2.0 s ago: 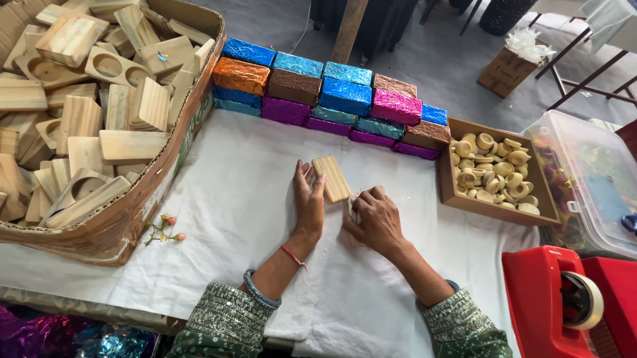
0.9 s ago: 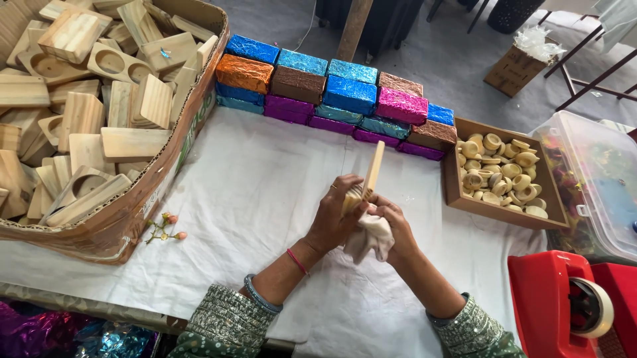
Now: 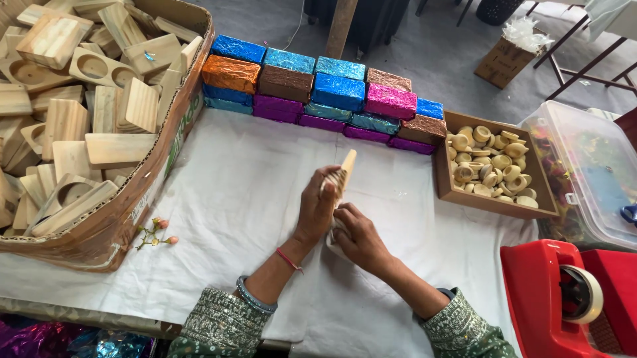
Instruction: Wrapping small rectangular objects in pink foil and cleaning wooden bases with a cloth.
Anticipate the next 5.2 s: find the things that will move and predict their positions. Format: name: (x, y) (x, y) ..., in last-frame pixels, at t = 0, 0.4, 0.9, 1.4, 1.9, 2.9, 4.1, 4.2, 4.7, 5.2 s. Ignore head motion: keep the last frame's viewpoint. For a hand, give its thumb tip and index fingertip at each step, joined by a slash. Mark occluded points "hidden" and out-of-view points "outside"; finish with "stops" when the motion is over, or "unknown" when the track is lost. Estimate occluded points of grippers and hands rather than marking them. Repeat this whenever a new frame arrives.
wooden two-well box with swivel lid: (338, 184) (339, 202) (339, 203) (338, 203) (354, 210) (336, 203) (337, 201) (329, 200) (318, 198) (369, 203)
pale pink wiping cloth: (336, 242) (364, 181) (361, 192) (360, 190) (387, 199) (362, 212) (370, 212) (353, 200) (327, 191) (313, 193)
left hand: (325, 180)/(335, 169) (317, 173)/(348, 179) (322, 177)/(349, 182) (314, 172)/(349, 180) (350, 192)/(360, 201) (336, 221)/(338, 188) (317, 218)/(309, 186) (317, 220)/(310, 188) (315, 215)/(309, 186) (314, 209)/(310, 185)
right hand: (337, 231)/(332, 218) (372, 194)/(372, 180) (365, 197)/(365, 184) (348, 210)/(363, 182) (375, 220)/(381, 191) (360, 228)/(357, 215) (378, 210)/(378, 199) (360, 199)/(359, 189) (324, 196)/(334, 194) (315, 194)/(319, 190)

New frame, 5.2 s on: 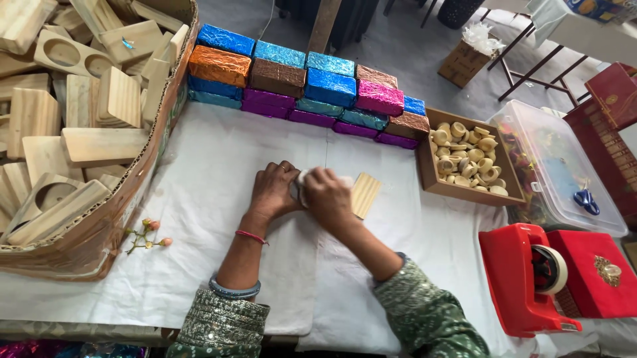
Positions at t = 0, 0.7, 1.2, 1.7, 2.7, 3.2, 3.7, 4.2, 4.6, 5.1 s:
wooden two-well box with swivel lid: (360, 195) (335, 193) (335, 194) (343, 185) (343, 175) (343, 166) (336, 204) (348, 201) (324, 181) (343, 178)
pale pink wiping cloth: (305, 186) (367, 206) (372, 199) (388, 205) (342, 199) (367, 180) (345, 198) (369, 192) (365, 191) (342, 185)
left hand: (305, 202)/(300, 178) (319, 210)/(314, 181) (319, 212)/(314, 180) (320, 173)/(329, 191) (334, 186)/(329, 183) (335, 184)/(332, 179) (327, 171)/(345, 174) (340, 182)/(358, 201) (302, 164)/(330, 167) (326, 177)/(342, 176)
right hand: (307, 187)/(311, 183) (360, 222)/(358, 210) (362, 217)/(358, 208) (396, 215)/(396, 201) (347, 202)/(344, 183) (375, 188)/(374, 184) (365, 206)/(360, 202) (380, 184)/(380, 179) (366, 206)/(361, 188) (363, 193)/(366, 181)

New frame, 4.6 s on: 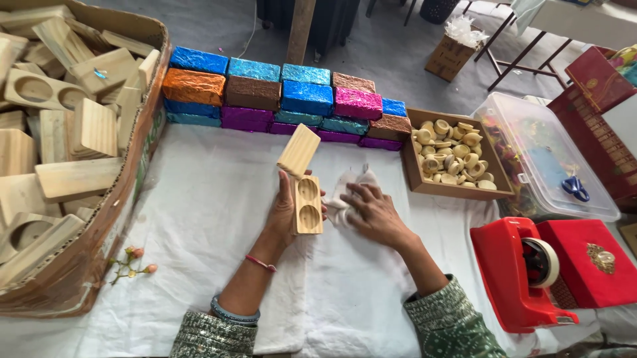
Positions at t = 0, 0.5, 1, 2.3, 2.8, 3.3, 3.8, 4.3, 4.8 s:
wooden two-well box with swivel lid: (306, 189) (324, 184) (333, 183) (324, 208) (318, 176) (314, 195) (297, 175) (310, 185) (294, 179)
pale pink wiping cloth: (350, 195) (322, 192) (312, 221) (357, 189) (314, 228) (348, 223) (304, 222) (331, 219) (310, 229)
left hand: (280, 175)/(312, 174) (306, 185)/(325, 182) (312, 185)/(328, 176) (328, 190)/(338, 210) (312, 185)/(319, 184) (314, 187)/(308, 177) (296, 176)/(294, 167) (332, 204)/(312, 172) (268, 169)/(294, 169)
right hand: (352, 209)/(345, 192) (343, 199)/(346, 186) (332, 222)/(331, 203) (372, 196)/(361, 170) (324, 224)/(322, 206) (334, 216)/(330, 195) (308, 240)/(303, 210) (321, 231)/(316, 207) (309, 237)/(315, 205)

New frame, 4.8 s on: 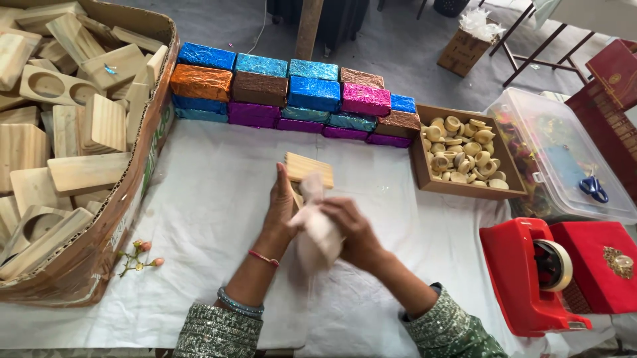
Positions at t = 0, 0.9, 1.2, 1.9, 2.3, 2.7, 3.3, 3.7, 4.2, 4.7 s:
wooden two-well box with swivel lid: (302, 176) (319, 190) (334, 211) (325, 181) (323, 190) (329, 177) (316, 191) (309, 179) (314, 180) (324, 180)
pale pink wiping cloth: (317, 227) (323, 220) (379, 181) (330, 229) (363, 210) (324, 245) (374, 200) (317, 245) (340, 216) (329, 239)
left hand: (276, 166)/(302, 166) (294, 174)/(331, 178) (314, 181)/(353, 197) (328, 189)/(335, 194) (327, 192)/(332, 186) (326, 186)/(333, 189) (302, 177)/(320, 179) (298, 173)/(308, 171) (316, 186)/(313, 167) (314, 161)/(320, 171)
right hand: (316, 234)/(322, 202) (329, 223)/(327, 194) (377, 182)/(387, 162) (324, 235)/(326, 210) (354, 215)/(351, 197) (326, 238)/(326, 219) (371, 210)/(367, 189) (318, 253)/(312, 224) (326, 234)/(323, 226) (328, 234)/(325, 215)

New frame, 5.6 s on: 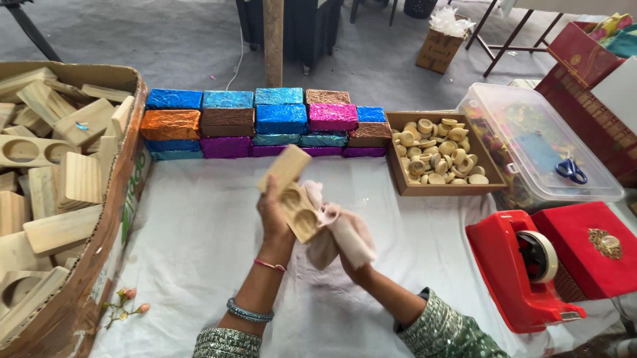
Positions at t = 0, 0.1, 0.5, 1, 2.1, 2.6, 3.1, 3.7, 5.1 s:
wooden two-well box with swivel lid: (293, 197) (284, 195) (341, 198) (321, 181) (347, 196) (306, 190) (317, 187) (295, 193) (304, 200)
pale pink wiping cloth: (338, 234) (326, 243) (381, 202) (331, 244) (395, 188) (337, 216) (334, 224) (347, 218) (329, 227)
left hand: (273, 177)/(287, 171) (258, 179)/(274, 170) (312, 189)/(327, 184) (311, 193)/(327, 187) (339, 204)/(344, 198) (304, 191)/(307, 182) (318, 190)/(323, 185) (273, 183)/(280, 173) (297, 183)/(303, 177)
right hand: (332, 226)/(326, 211) (322, 237)/(323, 207) (375, 195)/(377, 179) (324, 237)/(327, 208) (386, 184)/(399, 170) (338, 220)/(337, 196) (331, 223)/(329, 201) (339, 216)/(344, 196) (327, 226)/(320, 211)

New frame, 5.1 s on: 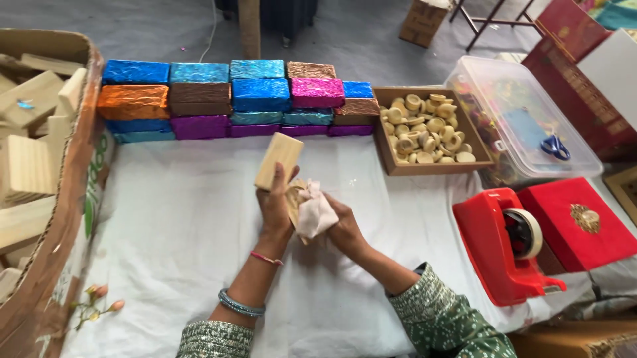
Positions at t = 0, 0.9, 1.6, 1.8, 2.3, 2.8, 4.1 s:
wooden two-well box with swivel lid: (289, 184) (267, 184) (277, 182) (287, 188) (288, 184) (292, 200) (296, 245)
pale pink wiping cloth: (315, 212) (304, 235) (278, 195) (291, 207) (299, 210) (318, 170) (299, 184)
left hand: (280, 166)/(286, 160) (251, 160)/(270, 168) (266, 165)/(288, 172) (267, 165)/(291, 177) (286, 176)/(291, 173) (258, 168)/(299, 174) (318, 203)/(320, 185)
right hand: (312, 211)/(305, 195) (303, 237)/(299, 212) (291, 213)/(282, 187) (304, 219)/(289, 198) (302, 218)/(301, 199) (312, 175)/(320, 156) (319, 183)/(314, 164)

